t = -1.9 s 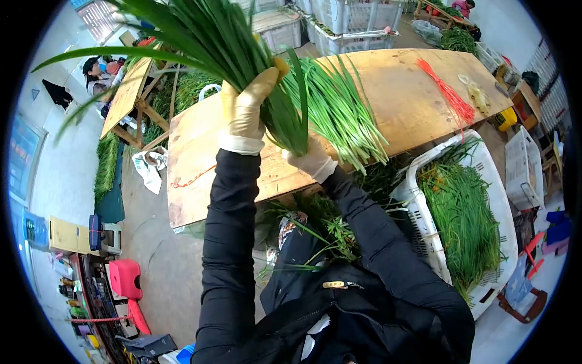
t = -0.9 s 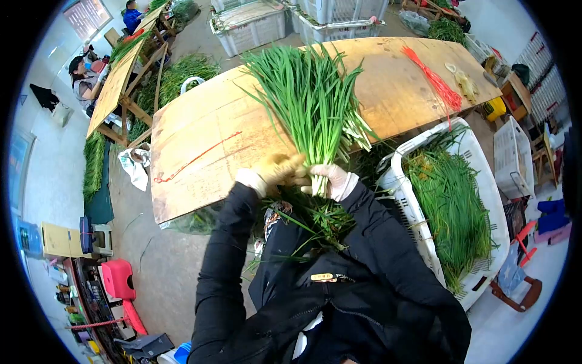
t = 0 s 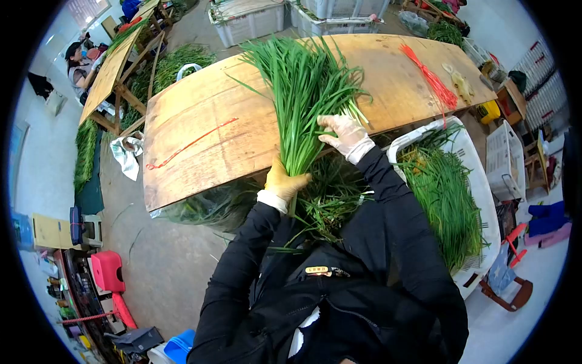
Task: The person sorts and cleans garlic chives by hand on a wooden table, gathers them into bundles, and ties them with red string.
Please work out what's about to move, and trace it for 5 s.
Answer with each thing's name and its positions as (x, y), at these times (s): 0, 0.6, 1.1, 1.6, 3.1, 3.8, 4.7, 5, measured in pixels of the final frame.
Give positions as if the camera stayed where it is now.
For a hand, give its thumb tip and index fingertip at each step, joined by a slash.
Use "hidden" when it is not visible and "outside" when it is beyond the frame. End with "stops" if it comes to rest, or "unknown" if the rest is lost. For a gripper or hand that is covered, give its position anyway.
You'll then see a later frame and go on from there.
bunch of garlic chives: (298, 116) (294, 113) (277, 116) (169, 116) (179, 132) stops
bunch of garlic chives: (342, 93) (342, 93) (342, 93) (342, 93) (342, 93) (308, 68) (341, 127) (349, 113)
left hand: (306, 175)/(290, 153) (298, 175)/(287, 155) (284, 188)/(261, 151) (184, 160)/(156, 141) (252, 157)/(251, 138) (338, 233)/(351, 217) (341, 169)/(340, 160) (329, 160)/(335, 150)
right hand: (320, 138)/(319, 120) (373, 105)/(364, 110) (292, 108)/(262, 110) (167, 94)/(181, 103) (347, 92)/(378, 88) (328, 118)/(346, 90) (341, 201)/(341, 161) (328, 196)/(343, 157)

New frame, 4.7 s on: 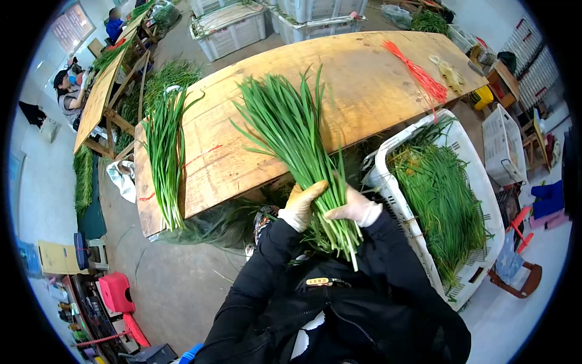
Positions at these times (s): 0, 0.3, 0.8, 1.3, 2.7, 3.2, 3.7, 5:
bunch of garlic chives: (302, 155) (301, 140) (308, 156) (309, 153) (311, 159) (306, 162) (277, 137) (258, 33)
left hand: (323, 184)/(323, 174) (309, 177)/(317, 165) (335, 238)/(329, 218) (331, 238)/(332, 224) (328, 241)/(337, 222) (322, 246)/(352, 243) (307, 176)/(303, 157) (290, 48)/(284, 29)
right hand: (326, 217)/(326, 174) (313, 213)/(326, 170) (319, 199)/(325, 176) (324, 151)/(327, 126) (417, 133)/(413, 132) (325, 195)/(294, 192) (305, 225)/(305, 163) (298, 138)/(299, 84)

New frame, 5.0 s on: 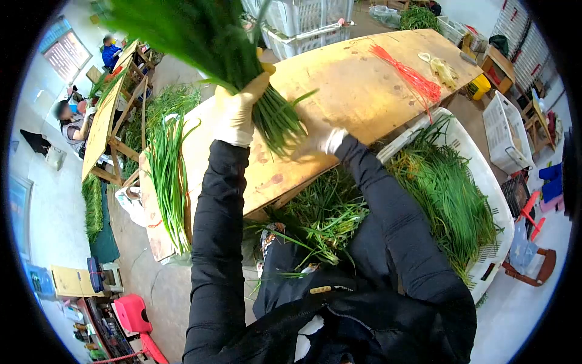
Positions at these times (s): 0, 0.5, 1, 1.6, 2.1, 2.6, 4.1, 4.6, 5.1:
bunch of garlic chives: (236, 64) (269, 74) (319, 92) (314, 142) (291, 160) (293, 159) (260, 181) (159, 190) (177, 173)
left hand: (265, 77)/(258, 58) (298, 103)/(293, 88) (284, 98)/(267, 92) (329, 209)/(326, 190) (306, 208)/(326, 195) (301, 202)/(327, 195) (264, 265)/(272, 252) (151, 216)/(117, 193) (181, 206)/(145, 186)
right hand: (288, 161)/(286, 106) (294, 149)/(295, 128) (321, 148)/(306, 149) (311, 206)/(312, 198) (337, 182)/(328, 195) (342, 193)/(334, 167) (232, 177)/(213, 164) (126, 176)/(124, 180) (155, 172)/(153, 175)

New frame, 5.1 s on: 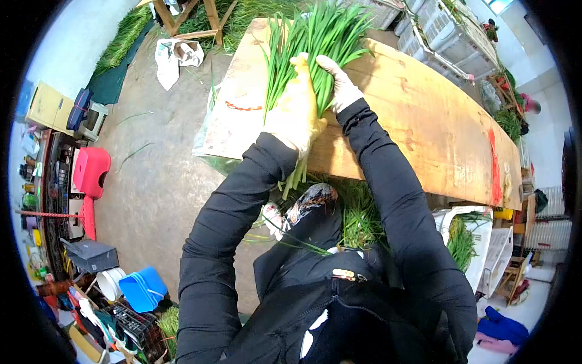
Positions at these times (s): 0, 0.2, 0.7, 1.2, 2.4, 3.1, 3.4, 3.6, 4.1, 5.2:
single red string: (259, 108) (259, 108) (352, 113) (347, 128) (347, 128) (344, 133) (348, 136) stops
left hand: (319, 120)/(295, 60) (322, 123)/(301, 72) (331, 121)/(316, 76) (341, 134)/(327, 77) (344, 153)/(361, 138) (328, 126)/(344, 108) (328, 127)/(345, 108) (339, 136)/(356, 111) (345, 251)/(360, 242) (416, 191)/(434, 170)
right hand: (319, 58)/(304, 56) (328, 68)/(339, 77) (362, 120)/(366, 114) (355, 151)/(360, 146) (357, 179)/(349, 183) (361, 148)/(363, 144) (364, 148)/(366, 144) (374, 166)/(391, 138) (386, 218)/(392, 205) (433, 179)/(436, 163)

